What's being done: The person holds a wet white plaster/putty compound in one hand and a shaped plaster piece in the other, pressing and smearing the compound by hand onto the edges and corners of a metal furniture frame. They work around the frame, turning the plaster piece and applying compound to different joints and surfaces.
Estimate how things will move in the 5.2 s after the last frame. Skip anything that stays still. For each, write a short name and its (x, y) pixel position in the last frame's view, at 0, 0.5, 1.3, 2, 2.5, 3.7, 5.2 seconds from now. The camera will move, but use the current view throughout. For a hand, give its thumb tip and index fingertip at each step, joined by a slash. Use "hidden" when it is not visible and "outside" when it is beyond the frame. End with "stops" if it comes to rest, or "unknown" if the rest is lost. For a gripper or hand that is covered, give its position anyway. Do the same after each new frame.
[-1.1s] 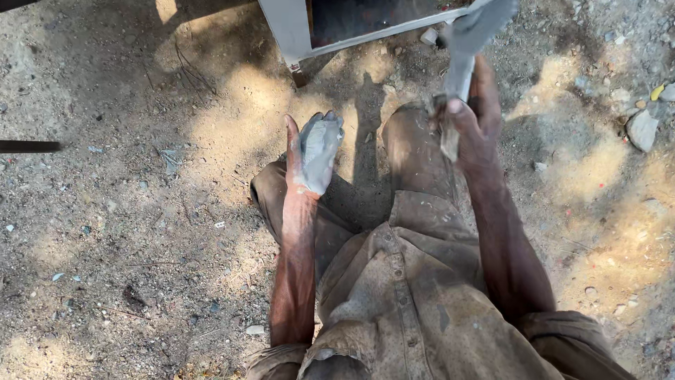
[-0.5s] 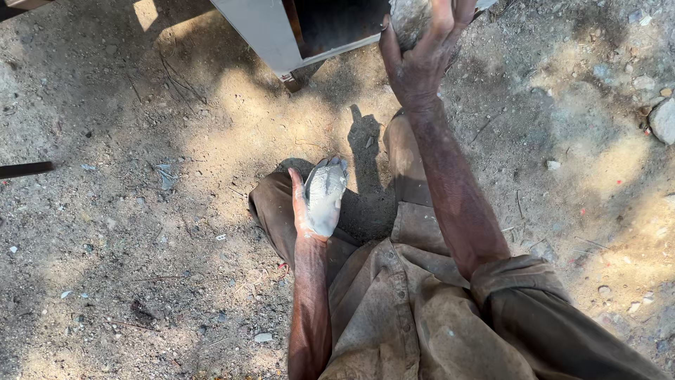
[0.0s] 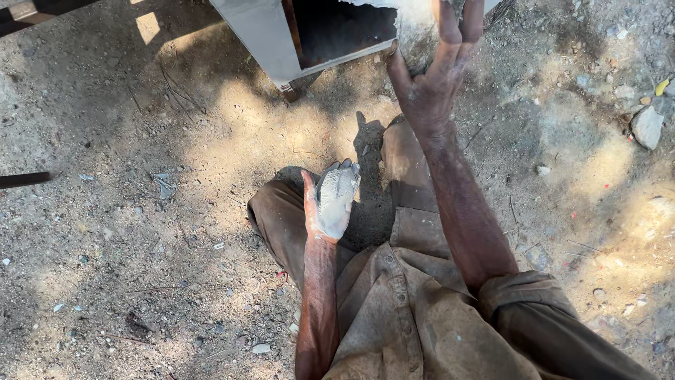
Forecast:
flat putty-coated scraper: (415, 21) (397, 21) (414, 31) (421, 41) (414, 38) (398, 156) (481, 11)
lump of grey-white putty: (336, 201) (336, 201) (336, 202) (338, 198) (336, 201) (347, 144) (330, 193)
left hand: (300, 175)/(337, 163) (301, 174)/(336, 163) (302, 177)/(338, 166) (303, 173)/(339, 161) (302, 176)/(338, 165) (319, 128)/(344, 95) (295, 172)/(328, 155)
right hand: (399, 49)/(451, 7) (389, 53)/(420, 20) (392, 51)/(442, 18) (408, 63)/(447, 23) (398, 60)/(438, 22) (408, 191)/(407, 141) (458, 39)/(514, 2)

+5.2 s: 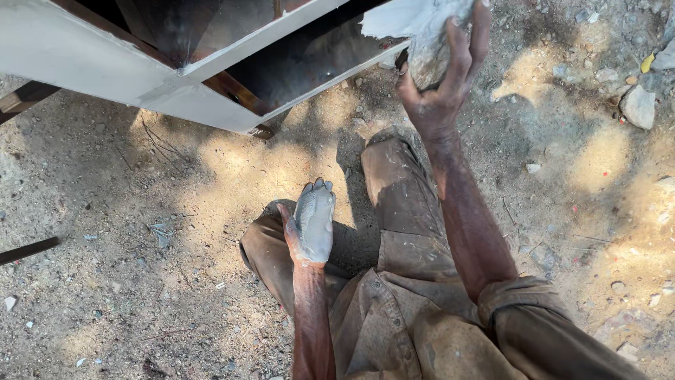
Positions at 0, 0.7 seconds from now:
flat putty-coated scraper: (424, 32) (422, 8)
right hand: (410, 58)/(450, 21) (409, 33)/outside

